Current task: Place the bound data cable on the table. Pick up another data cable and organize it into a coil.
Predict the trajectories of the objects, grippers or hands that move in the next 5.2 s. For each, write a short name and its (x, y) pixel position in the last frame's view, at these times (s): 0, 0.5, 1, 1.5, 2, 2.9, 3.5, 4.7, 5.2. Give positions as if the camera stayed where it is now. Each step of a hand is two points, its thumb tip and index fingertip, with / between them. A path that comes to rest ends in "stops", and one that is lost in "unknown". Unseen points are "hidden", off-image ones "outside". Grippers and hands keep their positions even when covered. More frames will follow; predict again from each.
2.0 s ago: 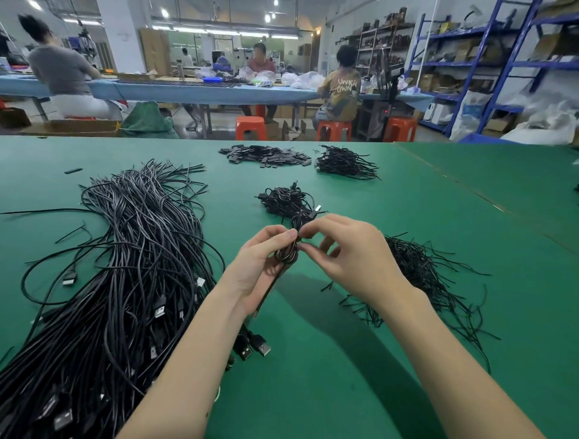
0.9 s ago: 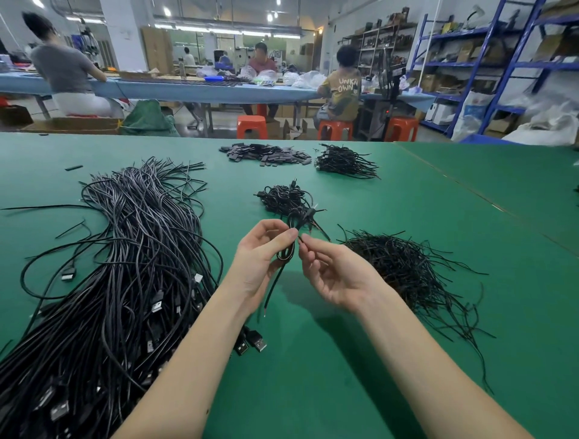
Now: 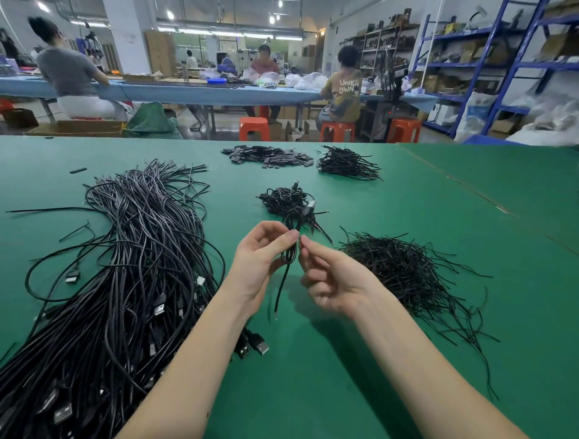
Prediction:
black USB cable: (292, 240) (292, 240) (291, 240) (294, 243) (295, 244) (287, 236) (290, 179) hidden hidden
black USB cable: hidden hidden hidden hidden hidden hidden hidden (228, 315) (244, 303)
left hand: (297, 236)/(286, 231) (295, 233)/(290, 234) (295, 232)/(288, 232) (304, 237)/(298, 236) (300, 238)/(303, 238) (287, 226)/(276, 223) (276, 238)/(277, 239) (247, 218)/(247, 252) (248, 222)/(250, 250)
right hand: (299, 237)/(304, 247) (307, 239)/(302, 233) (301, 239)/(306, 238) (308, 247)/(304, 240) (312, 245)/(311, 239) (296, 232)/(297, 236) (301, 188)/(295, 189) (229, 309)/(240, 308) (250, 306)/(256, 318)

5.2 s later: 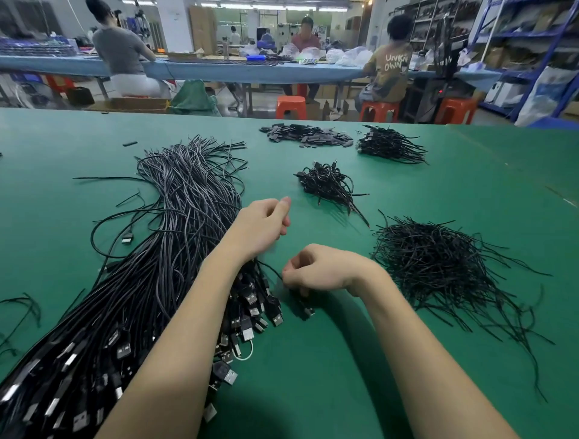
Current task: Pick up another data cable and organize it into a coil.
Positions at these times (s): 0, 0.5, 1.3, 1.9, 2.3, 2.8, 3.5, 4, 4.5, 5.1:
black USB cable: (279, 275) (309, 228) (336, 247) (360, 224) (356, 240) (340, 253) (320, 225) (326, 225) (314, 208) (335, 233)
left hand: (287, 197)/(287, 226) (344, 205)/(341, 246) (326, 198)/(334, 190) (309, 195)/(317, 196) (286, 182)/(301, 183) (342, 209)/(367, 230) (324, 188)/(354, 212) (325, 216)/(338, 241) (298, 179)/(335, 180) (341, 216)/(349, 249)
right hand: (285, 279)/(290, 291) (359, 192)/(352, 197) (346, 272)/(323, 270) (383, 195)/(376, 248) (393, 262)/(387, 275) (380, 185)/(375, 180) (357, 240)/(353, 227) (353, 217)/(343, 210) (326, 233)/(331, 246) (362, 211)/(350, 205)

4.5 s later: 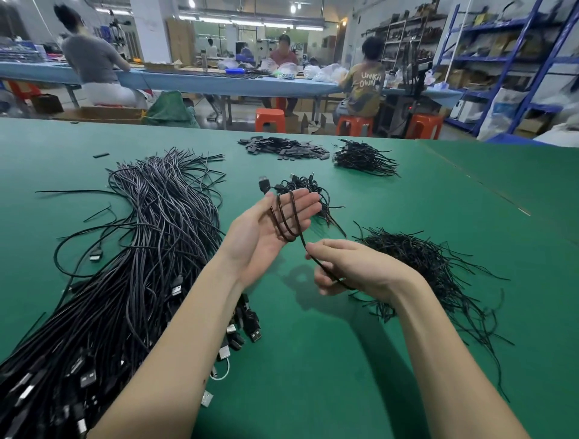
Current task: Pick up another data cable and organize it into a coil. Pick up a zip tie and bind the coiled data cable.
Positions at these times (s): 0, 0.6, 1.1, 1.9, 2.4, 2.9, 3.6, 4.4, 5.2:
black USB cable: (289, 222) (310, 246) (290, 230) (290, 229) (309, 232) (303, 235) (309, 232) (330, 233) (305, 228)
left hand: (273, 194)/(309, 194) (316, 230)/(324, 261) (283, 205)/(315, 220) (273, 203)/(283, 209) (297, 208)/(307, 223) (295, 208)/(309, 226) (301, 236)/(302, 240) (326, 233)/(324, 232) (296, 230)/(295, 233)
right hand: (302, 246)/(307, 258) (336, 224)/(324, 218) (314, 235)/(297, 239) (321, 274)/(317, 279) (321, 218)/(312, 220) (316, 230)/(305, 245) (318, 239)/(295, 240) (328, 220)/(330, 227) (360, 264)/(354, 255)

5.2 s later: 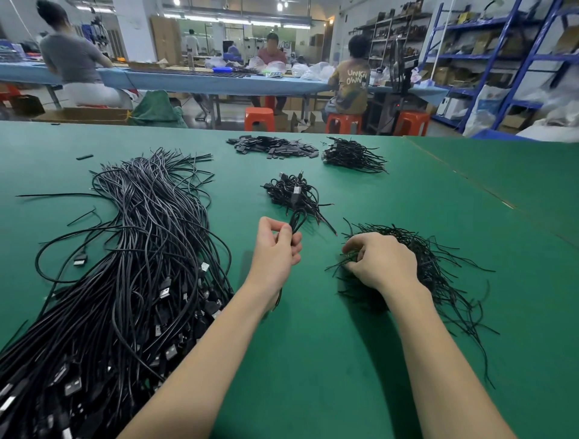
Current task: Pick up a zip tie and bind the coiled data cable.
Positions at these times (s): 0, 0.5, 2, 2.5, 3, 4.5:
black USB cable: (294, 226) (296, 228) (295, 226) (297, 226) (321, 233) (291, 234)
black twist tie: (346, 255) (328, 235) (304, 239) (299, 234) (318, 225) (296, 225)
left hand: (285, 228)/(284, 231) (286, 230)/(286, 233) (286, 220)/(286, 231) (285, 220)/(287, 232) (311, 231)/(306, 240) (294, 217)/(297, 223)
right hand: (349, 261)/(344, 252) (332, 238)/(334, 239) (307, 238)/(308, 236) (298, 242)/(302, 244) (327, 234)/(315, 215) (303, 226)/(304, 225)

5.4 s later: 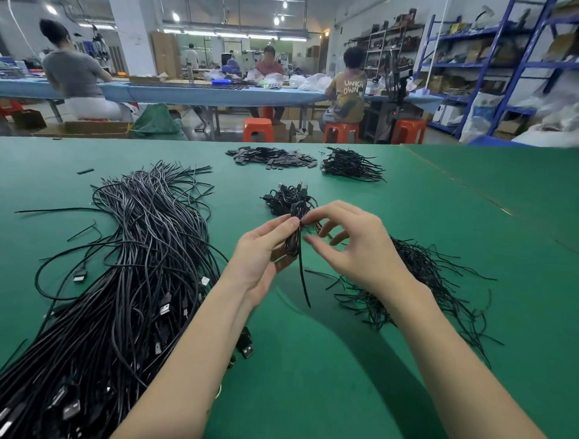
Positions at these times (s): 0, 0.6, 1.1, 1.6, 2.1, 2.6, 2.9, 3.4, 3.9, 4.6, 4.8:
black USB cable: (294, 235) (297, 232) (299, 236) (299, 243) (301, 242) (293, 242) (293, 242) (290, 247) (291, 241) stops
black twist tie: (299, 226) (299, 230) (302, 232) (308, 233) (311, 236) (307, 232) (304, 233) (302, 243) (301, 234) (304, 240) (305, 241)
left hand: (299, 223)/(300, 217) (295, 222)/(294, 214) (300, 223)/(299, 222) (307, 233)/(304, 230) (309, 235)/(304, 231) (300, 226)/(302, 228) (301, 230)/(297, 225) (298, 237)/(296, 235) (297, 230)/(291, 229) (299, 235)/(295, 233) (302, 236)/(299, 235)
right hand: (310, 236)/(304, 224) (302, 238)/(307, 237) (302, 242)/(304, 245) (313, 243)/(305, 225) (312, 239)/(312, 241) (306, 237)/(310, 231) (306, 234)/(307, 240) (302, 250)/(300, 244) (305, 240)/(305, 230) (310, 247)/(308, 234) (312, 248)/(306, 241)

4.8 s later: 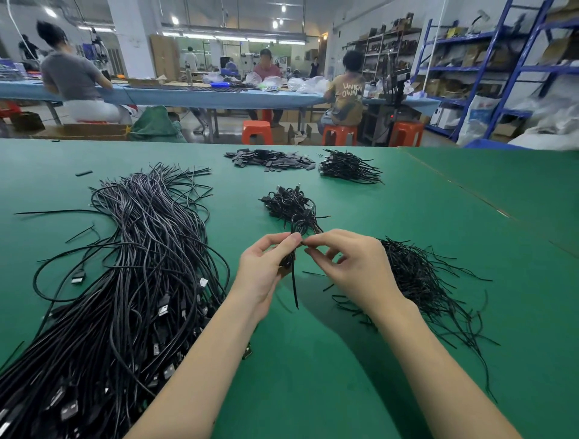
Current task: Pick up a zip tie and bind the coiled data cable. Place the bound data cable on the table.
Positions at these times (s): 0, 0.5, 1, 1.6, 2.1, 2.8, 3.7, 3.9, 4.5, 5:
black USB cable: (292, 244) (292, 241) (286, 237) (285, 239) (288, 196) (292, 203) (292, 203) (292, 203) hidden hidden
black twist tie: (302, 243) (301, 234) (295, 233) hidden hidden hidden hidden hidden hidden hidden
black USB cable: hidden hidden hidden hidden hidden hidden (241, 273) (259, 273) (308, 244) (305, 251)
left hand: (300, 237)/(296, 237) (298, 236)/(293, 233) (293, 228)/(290, 229) (281, 224)/(282, 231) (264, 244)/(268, 246) (246, 224)/(254, 241) (237, 257)/(253, 261) (254, 260)/(266, 273) (316, 211)/(322, 235) (252, 191)/(263, 203)
right hand: (309, 249)/(304, 242) (302, 239)/(304, 235) (299, 242)/(296, 233) (284, 244)/(294, 240) (296, 200)/(290, 199) (264, 270)/(264, 280) (261, 284)/(259, 288) (282, 274)/(277, 281) (310, 258)/(297, 249) (314, 268)/(321, 291)

